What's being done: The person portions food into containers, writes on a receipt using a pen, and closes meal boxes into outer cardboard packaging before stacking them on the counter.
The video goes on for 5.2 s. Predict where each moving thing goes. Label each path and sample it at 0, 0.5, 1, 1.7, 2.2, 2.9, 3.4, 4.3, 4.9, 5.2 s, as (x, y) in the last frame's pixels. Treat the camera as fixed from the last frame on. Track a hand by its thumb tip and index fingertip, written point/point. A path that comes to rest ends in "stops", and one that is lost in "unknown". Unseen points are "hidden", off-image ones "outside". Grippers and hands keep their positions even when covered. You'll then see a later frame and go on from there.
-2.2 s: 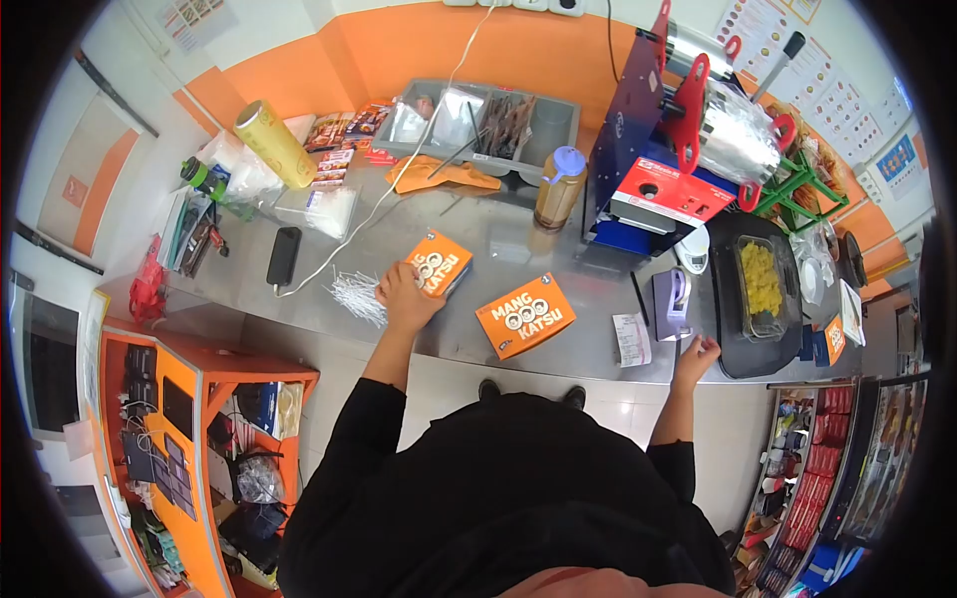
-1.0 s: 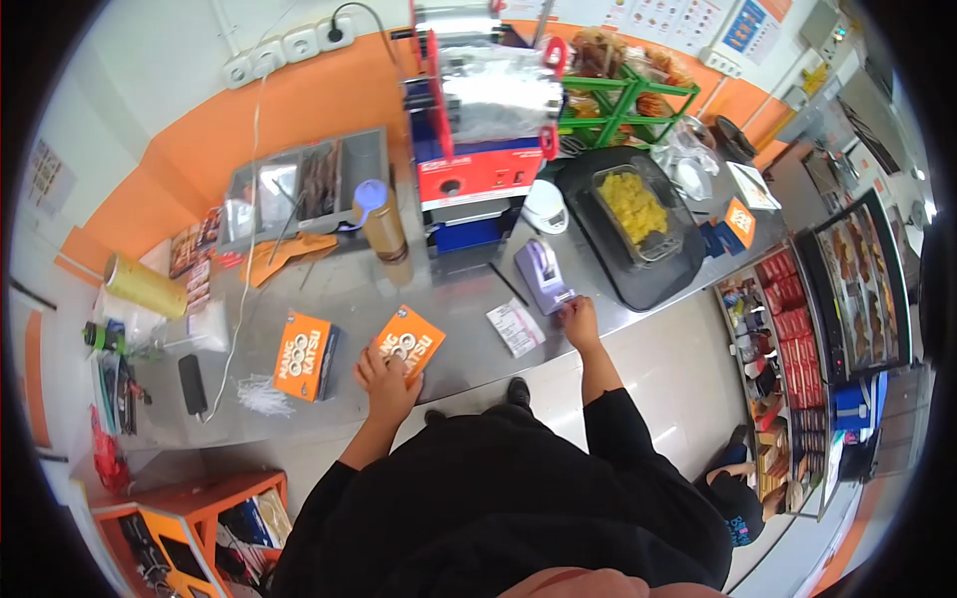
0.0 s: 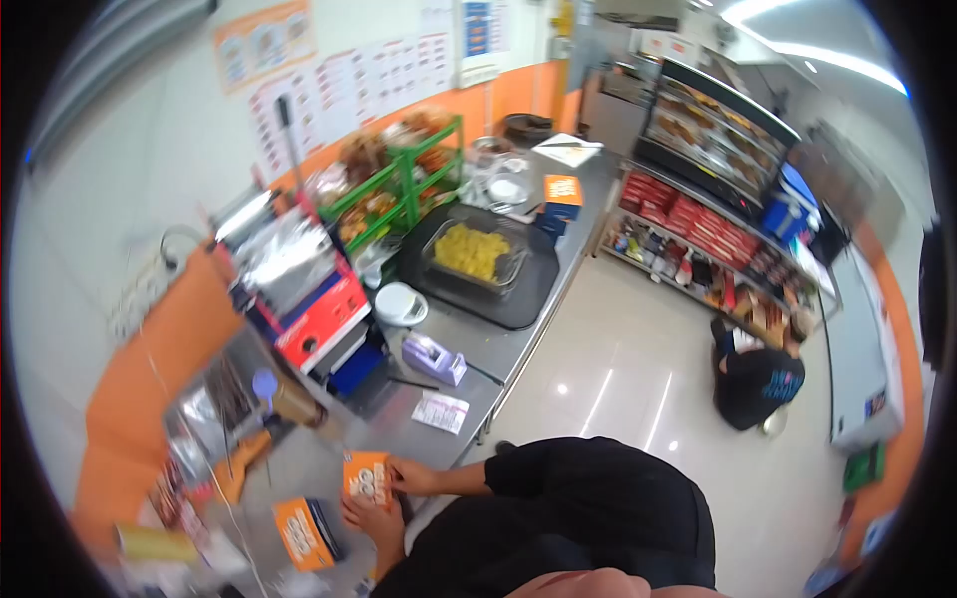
orange Mang Katsu box: (562, 191) (562, 191) (562, 191) (562, 191) (562, 191) (554, 193) (554, 193) (572, 252) (468, 423) (357, 474)
orange Mang Katsu box: (559, 212) (559, 212) (559, 212) (559, 212) (559, 212) (565, 220) (563, 218) (578, 278) (493, 421) (398, 474)
left hand: (391, 496)/(358, 494) (389, 500)/(365, 498) (402, 494)/(377, 496) (590, 297)/(593, 283) (580, 233)/(563, 219) (540, 200)/(529, 208) (535, 204)/(534, 207) (581, 284)/(553, 286) (474, 484)/(455, 466) (350, 532)/(352, 504)
right hand: (386, 486)/(392, 475) (391, 487)/(388, 473) (491, 444)/(494, 438) (641, 370)/(633, 378) (633, 317)/(633, 321) (569, 189)/(560, 204) (557, 183)/(547, 202) (551, 218)/(543, 253) (439, 365)/(446, 412) (341, 417)/(353, 456)

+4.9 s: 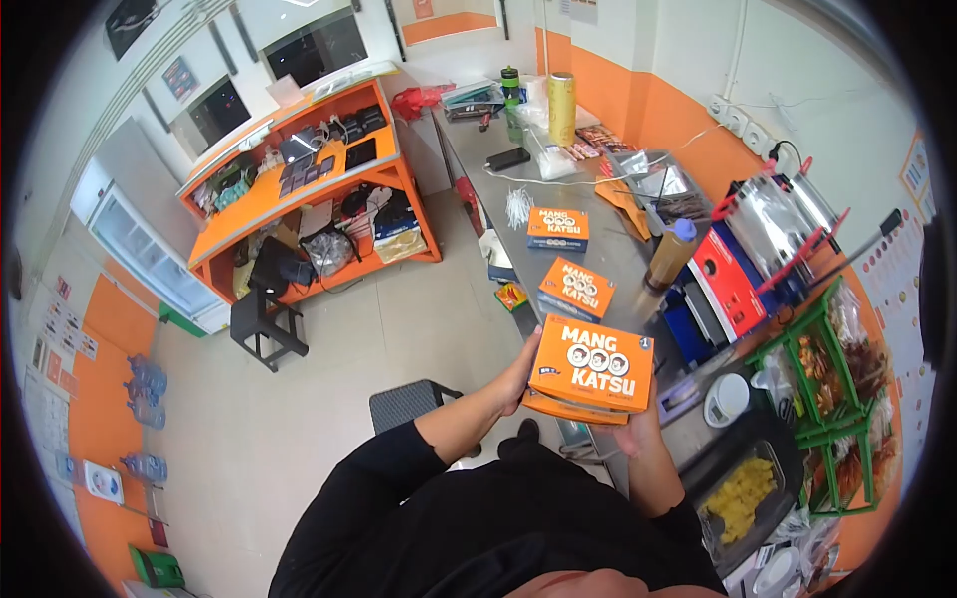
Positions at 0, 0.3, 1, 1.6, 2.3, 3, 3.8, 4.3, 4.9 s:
orange Mang Katsu box: (594, 362) (593, 264) (595, 250) (600, 226) (600, 232) (598, 225) (600, 229) (594, 196) (556, 206)
orange Mang Katsu box: (580, 407) (580, 304) (576, 283) (580, 274) stops
left hand: (541, 325)/(562, 342) (549, 231)/(570, 255) (558, 215)/(575, 246) (569, 245)/(570, 226) (573, 247)/(571, 229) (573, 247)/(572, 226) (580, 251)/(581, 229) (571, 219)/(586, 188) (555, 222)/(556, 203)
right hand: (658, 369)/(613, 364) (643, 272)/(609, 279) (642, 275)/(617, 276) (658, 423)/(657, 425) (638, 436)/(635, 439) (587, 254)/(596, 263) (590, 254)/(596, 267) (602, 292)/(601, 304) (645, 429)/(651, 437)

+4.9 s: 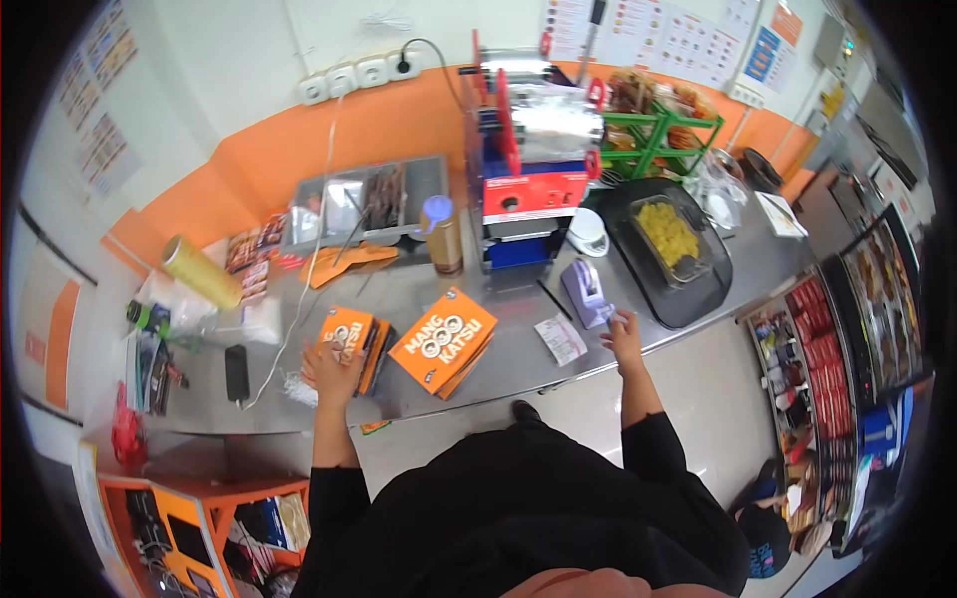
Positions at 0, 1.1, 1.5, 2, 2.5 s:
left hand: (362, 356)/(338, 346) (462, 363)/(447, 355) stops
right hand: (612, 317)/(615, 312) (570, 329)/(570, 328) (475, 349)/(490, 339) (482, 348)/(496, 342) (471, 346)/(491, 341)

